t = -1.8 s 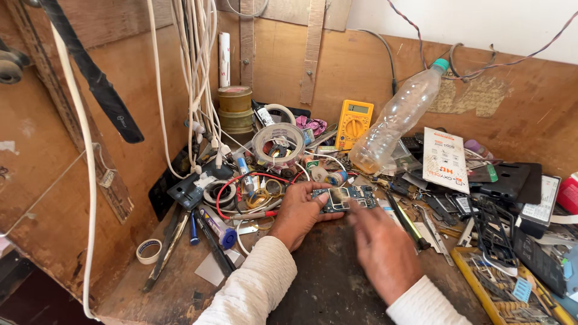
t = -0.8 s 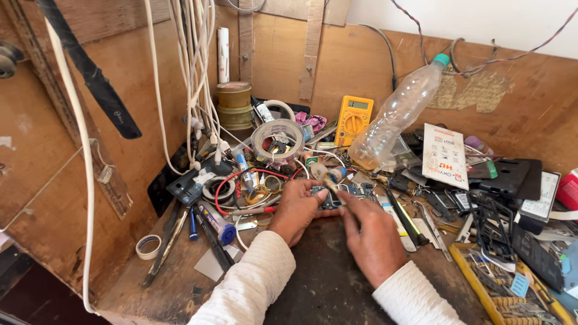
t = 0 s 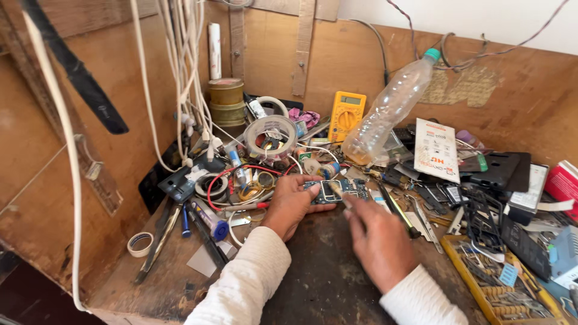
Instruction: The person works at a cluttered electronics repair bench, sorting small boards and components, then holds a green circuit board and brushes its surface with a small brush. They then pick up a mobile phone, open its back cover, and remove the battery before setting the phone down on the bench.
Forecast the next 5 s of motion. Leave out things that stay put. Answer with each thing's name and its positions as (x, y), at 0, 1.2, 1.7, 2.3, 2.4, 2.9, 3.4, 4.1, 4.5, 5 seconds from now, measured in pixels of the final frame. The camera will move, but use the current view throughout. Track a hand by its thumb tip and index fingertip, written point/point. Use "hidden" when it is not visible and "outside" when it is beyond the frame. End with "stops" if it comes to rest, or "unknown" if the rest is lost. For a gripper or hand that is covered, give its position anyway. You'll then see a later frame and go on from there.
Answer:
green circuit board: (336, 191) (328, 183) (324, 182) (325, 185) (325, 188) (321, 188) (321, 188) (328, 190) stops
small brush: (345, 200) (343, 197) (333, 201) (346, 205) (339, 207) (332, 207) (325, 195) (342, 188) (346, 190) (334, 196)
left hand: (319, 184)/(324, 179) (314, 178)/(319, 173) (308, 176)/(314, 173) (305, 178)/(312, 176) (307, 182)/(313, 179) (305, 182)/(311, 178) (309, 182)/(315, 176) (311, 183)/(317, 178) stops
right hand: (354, 211)/(352, 194) (344, 211)/(342, 195) (340, 213)/(337, 195) (348, 213)/(346, 193) (340, 216)/(340, 199) (339, 219)/(336, 203) (332, 203)/(330, 189) (339, 198)/(338, 186) (344, 199)/(343, 188) (341, 204)/(339, 191)

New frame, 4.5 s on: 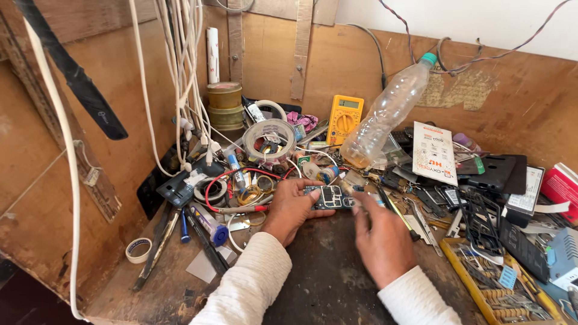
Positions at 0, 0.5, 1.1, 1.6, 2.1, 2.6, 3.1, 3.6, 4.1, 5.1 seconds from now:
small brush: (353, 198) (341, 204) (325, 201) (338, 207) (348, 208) (349, 216) (347, 222) (352, 213) (343, 202) (342, 204)
right hand: (352, 208)/(350, 196) (349, 212)/(346, 199) (335, 215)/(331, 198) (338, 218)/(336, 205) (347, 218)/(345, 206) (359, 228)/(355, 212) (354, 235)/(350, 217) (352, 227)/(347, 210) (343, 212)/(342, 201) (342, 213)/(340, 199)

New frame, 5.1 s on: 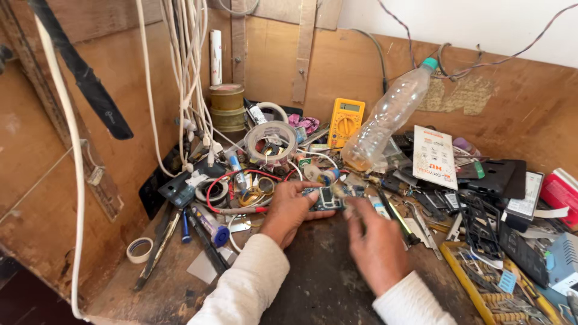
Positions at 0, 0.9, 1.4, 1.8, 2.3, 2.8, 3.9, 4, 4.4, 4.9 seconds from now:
green circuit board: (333, 199) (328, 198) (327, 199) (334, 201) (335, 204) (334, 200) (326, 196) (323, 196) stops
small brush: (346, 204) (338, 196) (354, 204) (371, 207) (359, 225) (361, 218) (332, 216) (335, 210) (324, 203) (330, 197)
left hand: (318, 190)/(324, 185) (316, 191)/(321, 187) (313, 192)/(320, 188) (316, 195)/(322, 190) (317, 195)/(324, 190) (318, 193)/(323, 188) (309, 189)/(316, 186) stops
right hand: (346, 213)/(344, 199) (335, 210)/(334, 199) (355, 214)/(355, 204) (366, 218)/(366, 205) (367, 234)/(363, 217) (362, 228)/(360, 214) (340, 224)/(338, 206) (335, 224)/(330, 207) (326, 217)/(323, 201) (330, 213)/(326, 198)

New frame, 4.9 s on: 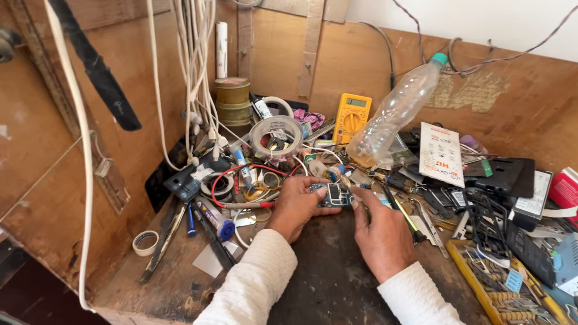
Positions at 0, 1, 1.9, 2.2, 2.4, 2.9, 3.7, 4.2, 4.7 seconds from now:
green circuit board: (339, 195) (340, 198) (341, 191) (339, 199) (338, 198) (340, 201) (339, 206) (338, 206) (342, 209)
small brush: (351, 194) (384, 209) (394, 222) (375, 206) (370, 202) (365, 207) (358, 209) (348, 214) (351, 238)
left hand: (324, 188)/(331, 183) (327, 190)/(333, 184) (321, 186)/(327, 181) (321, 192)/(328, 186) (322, 190)/(328, 185) (324, 193)/(329, 186) (327, 198)/(333, 192) (324, 197)/(331, 190) (327, 201)/(331, 196)
right hand: (352, 211)/(347, 195) (384, 220)/(380, 202) (397, 232)/(396, 216) (376, 215)/(375, 198) (373, 215)/(374, 197) (364, 223)/(361, 206) (353, 222)/(353, 208) (349, 223)/(348, 209) (357, 246)/(354, 225)

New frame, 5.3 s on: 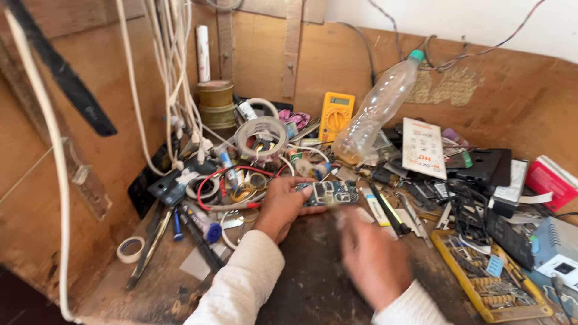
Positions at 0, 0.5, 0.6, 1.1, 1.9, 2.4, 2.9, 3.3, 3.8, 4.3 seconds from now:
green circuit board: (328, 192) (326, 192) (325, 194) (323, 192) (320, 194) (308, 189) (310, 193) (314, 195) (313, 201) (322, 200)
small brush: (338, 215) (338, 213) (334, 215) (350, 209) (331, 195) (312, 186) (308, 197) (324, 196) (327, 204) (324, 227)
left hand: (312, 186)/(318, 181) (310, 186)/(315, 181) (311, 187)/(315, 181) (307, 186)/(311, 181) (306, 188)/(311, 181) (297, 182)/(303, 174) (296, 186)/(302, 179) (301, 189)/(306, 183) (303, 193)/(308, 189) (304, 193)/(310, 190)
right hand: (341, 227)/(335, 209) (339, 229)/(335, 212) (339, 226)/(335, 207) (349, 216)/(349, 201) (327, 211)/(326, 192) (312, 199)/(309, 180) (314, 209)/(312, 188) (321, 210)/(319, 193) (324, 219)/(322, 202) (330, 232)/(326, 212)

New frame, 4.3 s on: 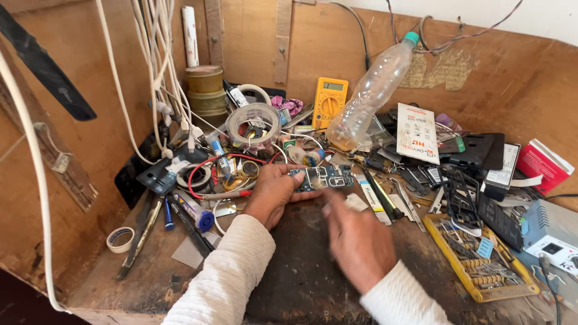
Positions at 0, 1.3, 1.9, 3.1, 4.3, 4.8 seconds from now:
green circuit board: (322, 178) (314, 174) (313, 170) (342, 195) (371, 182) (354, 183)
small brush: (326, 203) (329, 173) (375, 183) hidden hidden hidden
small silver metal shield cover: (356, 202) (356, 202) (356, 202) (385, 217) (428, 172) (411, 172)
left hand: (304, 171)/(310, 168) (300, 169)/(306, 164) (295, 163)/(301, 160) (337, 201)/(328, 181) (364, 170)/(356, 159) (340, 154)/(339, 166)
right hand: (333, 208)/(328, 188) (327, 183)/(326, 169) (372, 185)/(380, 174) (367, 226)/(399, 219) (419, 177)/(409, 176) (431, 167)/(399, 167)

